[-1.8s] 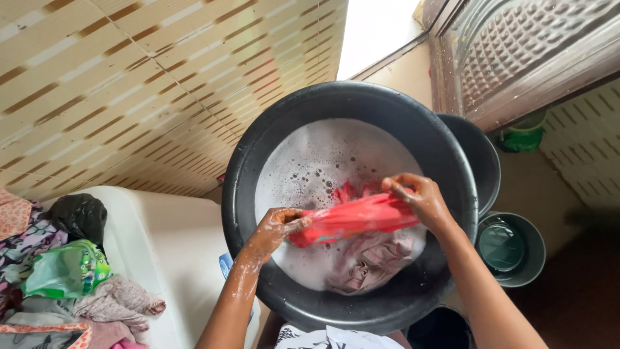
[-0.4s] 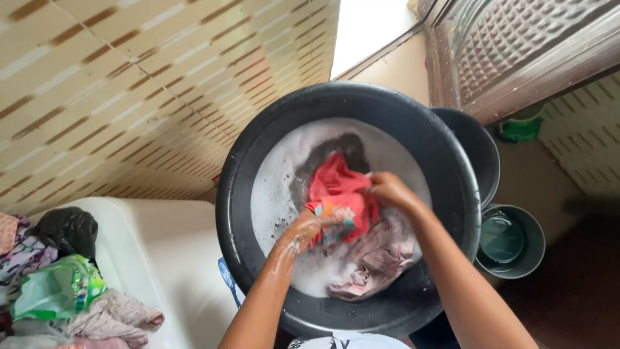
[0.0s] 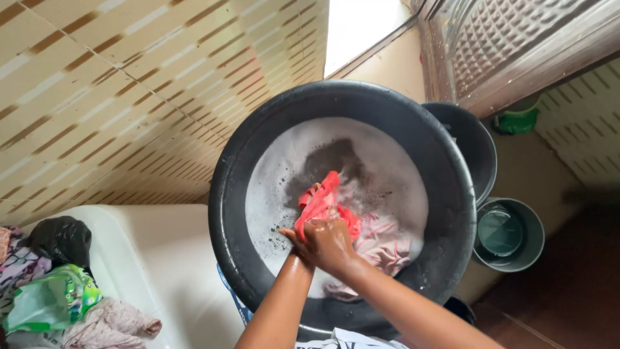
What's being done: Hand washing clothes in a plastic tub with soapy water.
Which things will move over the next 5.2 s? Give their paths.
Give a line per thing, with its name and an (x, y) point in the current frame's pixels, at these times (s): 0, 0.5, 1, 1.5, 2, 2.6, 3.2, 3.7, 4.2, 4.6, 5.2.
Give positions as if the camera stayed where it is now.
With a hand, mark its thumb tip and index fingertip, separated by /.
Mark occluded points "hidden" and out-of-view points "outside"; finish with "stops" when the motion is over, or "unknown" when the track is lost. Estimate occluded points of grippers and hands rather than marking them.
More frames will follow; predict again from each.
red garment with teal print: (325, 207) (329, 225) (326, 203) (330, 205) (321, 204) (319, 206) (327, 197) (325, 207) (330, 196) (332, 212) (338, 219)
left hand: (310, 199)/(326, 196) (313, 204)/(324, 205) (325, 217)/(315, 218) (310, 208)/(314, 197) (312, 200)/(326, 198) (311, 202)/(327, 202) (285, 209)/(296, 211) (321, 202)/(333, 204) (296, 196)/(307, 201) (288, 218)/(286, 221) (302, 189)/(309, 184)
right hand: (297, 231)/(319, 233) (326, 189)/(345, 199) (349, 194)/(358, 185) (356, 178)/(357, 172) (315, 204)/(319, 205) (316, 219)/(321, 220) (352, 188)/(362, 204) (319, 204)/(327, 211) (354, 183)/(349, 179) (397, 175)/(404, 177) (373, 172)/(355, 173)

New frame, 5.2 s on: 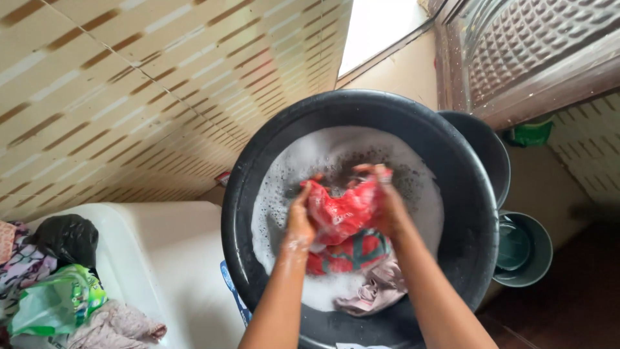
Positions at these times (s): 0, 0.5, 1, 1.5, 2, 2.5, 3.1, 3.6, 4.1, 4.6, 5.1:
red garment with teal print: (343, 221) (339, 244) (346, 221) (340, 221) (357, 210) (360, 213) (336, 224) (358, 212) (354, 218) (356, 218) (339, 221)
left hand: (307, 189)/(315, 183) (328, 192)/(336, 196) (328, 192)/(325, 204) (327, 192)/(329, 194) (329, 229)/(330, 214) (324, 191)/(333, 198) (325, 196)/(332, 205) (332, 222)/(333, 209) (330, 195)/(334, 205) (329, 204)/(334, 206) (321, 218)/(316, 198)
right hand: (381, 175)/(362, 175) (329, 207)/(336, 215) (315, 218)/(322, 223) (350, 175)/(359, 188) (379, 192)/(372, 181) (341, 204)/(341, 203) (336, 197)/(345, 208) (371, 200)/(374, 191) (361, 203)/(355, 196) (313, 239)/(315, 243) (346, 206)/(347, 218)

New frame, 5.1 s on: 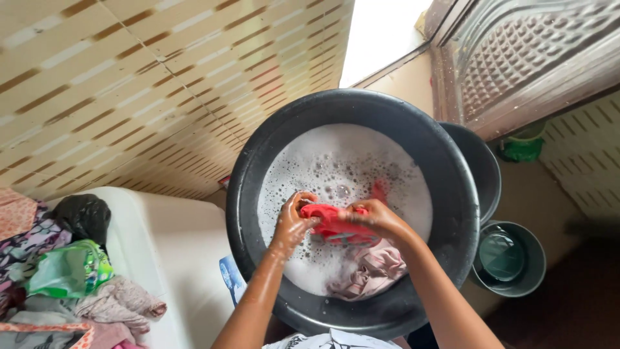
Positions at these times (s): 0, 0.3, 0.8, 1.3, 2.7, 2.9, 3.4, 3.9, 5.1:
red garment with teal print: (336, 223) (334, 218) (348, 219) (353, 218) (359, 216) (353, 225) (358, 226) (358, 216) (364, 216)
left hand: (319, 220)/(315, 200) (304, 215)/(300, 204) (306, 198)/(329, 191) (313, 200)/(328, 191) (330, 201)/(330, 205) (337, 214)/(336, 209) (329, 198)/(337, 204) (323, 201)/(327, 204) (324, 209)/(330, 202)
right hand: (343, 208)/(344, 220) (343, 248)/(330, 232) (344, 248)/(348, 231) (380, 198)/(370, 200) (390, 186)/(388, 190) (383, 187)/(370, 194) (313, 234)/(316, 234) (317, 203)/(322, 211) (384, 234)/(390, 211)

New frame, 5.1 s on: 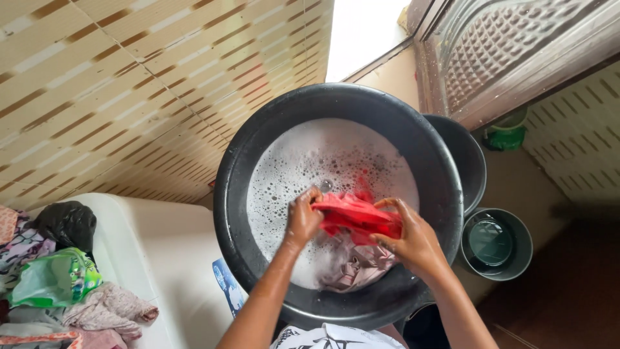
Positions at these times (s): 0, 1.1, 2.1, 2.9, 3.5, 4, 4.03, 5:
red garment with teal print: (355, 215) (351, 198) (340, 219) (328, 233) (327, 214) (328, 221) (329, 219) (340, 215)
left hand: (316, 210)/(321, 203) (296, 174)/(317, 172) (298, 208)/(306, 212) (307, 199)/(293, 192) (298, 203)/(313, 197) (316, 211)/(327, 205) (316, 211)/(328, 205) (320, 232)/(321, 223)
right hand: (375, 232)/(380, 208) (391, 186)/(382, 178) (301, 224)/(314, 231) (325, 194)/(335, 193) (345, 192)/(337, 179) (320, 203)/(320, 203) (319, 201)/(320, 205) (358, 196)/(353, 207)

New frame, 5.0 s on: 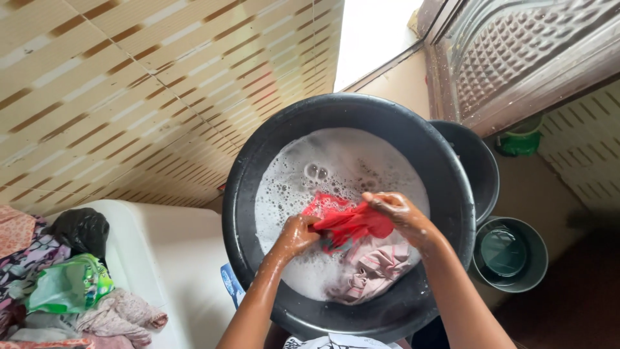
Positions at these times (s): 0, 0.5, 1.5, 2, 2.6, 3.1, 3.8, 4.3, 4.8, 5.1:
red garment with teal print: (347, 221) (343, 238) (358, 251) (327, 240) (309, 220) (329, 231) (330, 206) (327, 205) (318, 210) (322, 221)
left hand: (326, 237)/(327, 228) (327, 213)/(336, 203) (312, 216)/(327, 214) (314, 211)/(319, 208) (311, 213)/(321, 204) (292, 213)/(320, 205) (289, 202)/(289, 203) (303, 196)/(316, 194) (312, 214)/(327, 210) (323, 219)/(335, 217)
right hand: (365, 202)/(360, 213) (383, 189)/(366, 197) (315, 221)/(324, 235) (328, 224)/(326, 195) (288, 242)/(298, 229) (325, 237)/(330, 226) (371, 184)/(360, 192) (312, 220)/(319, 222) (311, 221)/(310, 213) (312, 230)/(316, 227)

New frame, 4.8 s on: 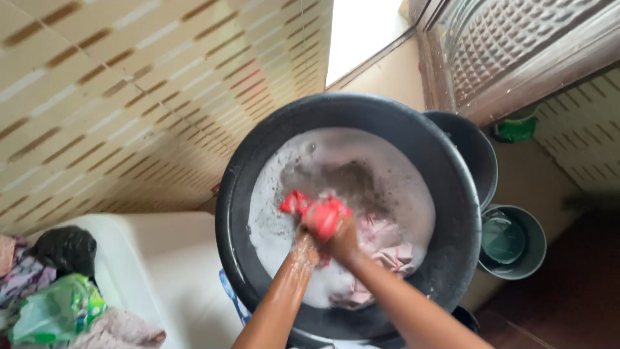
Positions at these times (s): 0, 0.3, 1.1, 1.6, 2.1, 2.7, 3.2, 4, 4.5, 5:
red garment with teal print: (319, 213) (323, 224) (324, 207) (318, 220) (317, 182) (304, 185) (350, 202) (341, 227) (324, 237) (326, 219)
left hand: (312, 215)/(328, 211) (324, 221)/(336, 218) (304, 211)/(324, 210) (308, 203)/(328, 200) (306, 169)/(290, 172) (307, 186)/(297, 176) (297, 194)/(288, 179) (341, 218)/(351, 220) (293, 209)/(311, 205) (278, 205)/(287, 206)
right hand: (311, 227)/(310, 219) (312, 235)/(316, 232) (310, 231)/(319, 230) (314, 236)/(316, 233) (337, 188)/(352, 173) (333, 193)/(340, 183) (411, 185)/(403, 170) (337, 203)/(337, 203) (309, 225)/(315, 238) (365, 166)/(377, 164)

